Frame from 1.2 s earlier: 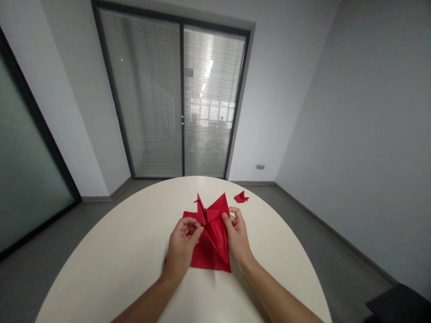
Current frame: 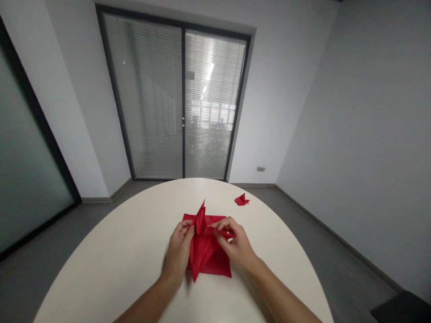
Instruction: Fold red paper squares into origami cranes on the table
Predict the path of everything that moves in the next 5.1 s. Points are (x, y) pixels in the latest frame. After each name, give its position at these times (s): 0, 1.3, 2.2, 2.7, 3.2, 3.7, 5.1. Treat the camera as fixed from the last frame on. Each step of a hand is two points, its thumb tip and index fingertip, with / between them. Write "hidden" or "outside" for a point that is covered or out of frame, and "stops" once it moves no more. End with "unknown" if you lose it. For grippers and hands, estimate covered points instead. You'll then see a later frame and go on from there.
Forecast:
red origami paper: (203, 240) (201, 236) (210, 226) (209, 229) (205, 239) (205, 237) (206, 241)
left hand: (195, 225)/(194, 223) (196, 227)/(194, 226) (210, 237)/(205, 224) (204, 236)/(202, 226) (202, 233)/(202, 231) (204, 231)/(200, 226) (204, 230)/(203, 231)
right hand: (217, 234)/(217, 231) (211, 244)/(204, 242) (216, 234)/(211, 232) (211, 235)/(210, 226) (212, 235)/(209, 232) (215, 240)/(206, 230) (218, 229)/(212, 229)

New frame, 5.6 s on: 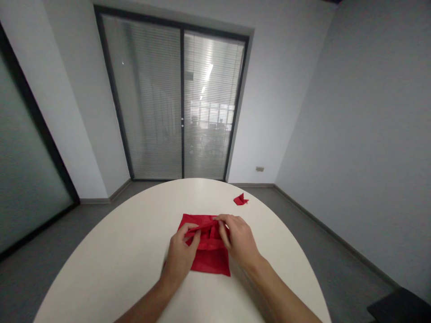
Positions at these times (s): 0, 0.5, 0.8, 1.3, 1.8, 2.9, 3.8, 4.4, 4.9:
left hand: (200, 231)/(201, 229) (201, 230)/(200, 231) (199, 230)/(198, 226) (194, 229)/(195, 227) (196, 227)/(194, 227) (199, 235)/(197, 219) (198, 227)/(194, 214) (206, 239)/(193, 211) (199, 236)/(197, 215)
right hand: (222, 224)/(215, 222) (223, 227)/(213, 228) (224, 226)/(215, 224) (218, 226)/(214, 222) (217, 227)/(214, 225) (224, 220)/(219, 220) (217, 231)/(207, 226) (218, 229)/(212, 223) (220, 224)/(213, 220)

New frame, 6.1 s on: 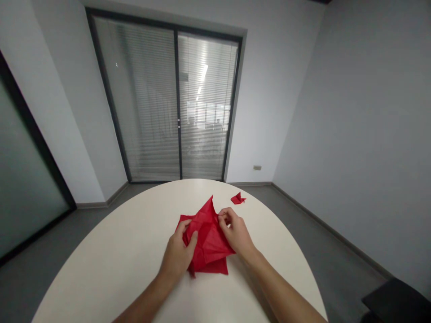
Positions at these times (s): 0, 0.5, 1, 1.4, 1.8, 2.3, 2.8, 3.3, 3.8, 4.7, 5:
red origami paper: (208, 237) (212, 241) (204, 240) (197, 241) (195, 240) stops
red origami paper: (238, 199) (238, 199) (238, 199) (238, 199) (233, 201) (196, 222) (190, 229) (194, 226) (195, 226) (197, 230) (199, 231)
left hand: (196, 229)/(196, 223) (193, 236)/(195, 214) (181, 225)/(185, 220) (175, 233)/(180, 218) (175, 231)/(180, 228) (200, 234)/(197, 219) (198, 233)/(199, 233) (195, 233)/(197, 235) (199, 233)/(199, 235) (197, 235)/(205, 239) (195, 234)/(202, 234)
right hand: (220, 217)/(219, 217) (222, 210)/(217, 212) (214, 202)/(211, 198) (236, 204)/(237, 198) (239, 203)/(237, 205) (206, 228)/(201, 226) (202, 241)/(193, 224) (202, 233)/(203, 233) (201, 237)/(206, 224) (206, 230)/(203, 233) (209, 229)/(208, 229)

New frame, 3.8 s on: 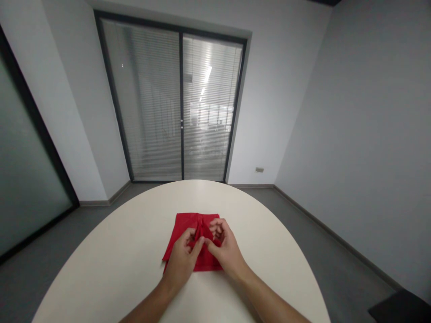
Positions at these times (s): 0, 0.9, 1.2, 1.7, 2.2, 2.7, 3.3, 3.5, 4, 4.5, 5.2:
red origami paper: (203, 230) (206, 234) (207, 234) (208, 234) (199, 231) (197, 229) (198, 238) (200, 232) (201, 230) (199, 233) (204, 237)
left hand: (204, 236)/(202, 237) (201, 238)/(209, 242) (199, 237)/(206, 236) (198, 239)/(205, 238) (195, 227)/(194, 231) (199, 230)/(199, 228) (197, 234)/(195, 237) (194, 230)/(193, 235) (189, 224)/(189, 227) (197, 229)/(195, 229) (202, 241)/(203, 236)
right hand: (205, 239)/(210, 227) (211, 233)/(207, 235) (213, 232)/(212, 232) (205, 242)/(203, 233) (204, 239)/(203, 247) (212, 240)/(201, 226) (207, 241)/(206, 243) (207, 245)/(205, 245) (212, 235)/(215, 239) (209, 244)/(198, 246) (210, 236)/(209, 238)

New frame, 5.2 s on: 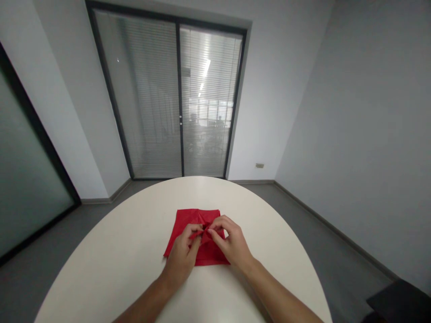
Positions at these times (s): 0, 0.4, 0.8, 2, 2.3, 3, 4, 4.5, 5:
red origami paper: (205, 231) (202, 239) (201, 242) (202, 233) (203, 227) (204, 226) (208, 229) (199, 231) (207, 236)
left hand: (203, 235)/(204, 231) (200, 226)/(196, 229) (201, 223)/(196, 229) (195, 222)/(195, 224) (194, 221)/(194, 221) (195, 222)/(194, 222) (211, 238)/(206, 223) (196, 229)/(192, 222) (198, 236)/(194, 221)
right hand: (211, 230)/(210, 233) (213, 236)/(211, 237) (210, 246)/(204, 247) (207, 240)/(202, 228) (212, 231)/(205, 229) (208, 227)/(211, 222) (212, 225)/(213, 222) (204, 230)/(204, 223) (206, 226)/(204, 222)

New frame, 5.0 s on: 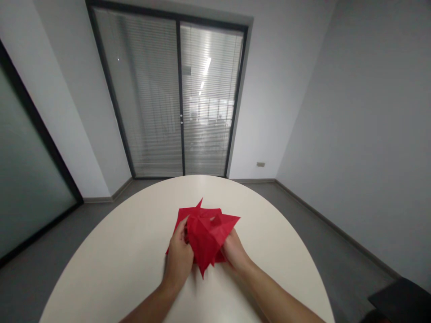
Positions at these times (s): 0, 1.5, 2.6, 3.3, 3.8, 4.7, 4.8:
red origami paper: (209, 235) (203, 243) (212, 230) (206, 234) (205, 225) (198, 242) (198, 243)
left hand: (199, 234)/(196, 219) (193, 235)/(203, 232) (199, 229)/(200, 228) (193, 226)/(194, 229) (184, 220)/(191, 214) (174, 222)/(176, 224) (176, 227)/(178, 220)
right hand: (208, 224)/(206, 221) (208, 224)/(210, 229) (213, 230)/(219, 214) (221, 220)/(218, 221) (232, 220)/(224, 216) (208, 211)/(206, 209) (192, 237)/(192, 223)

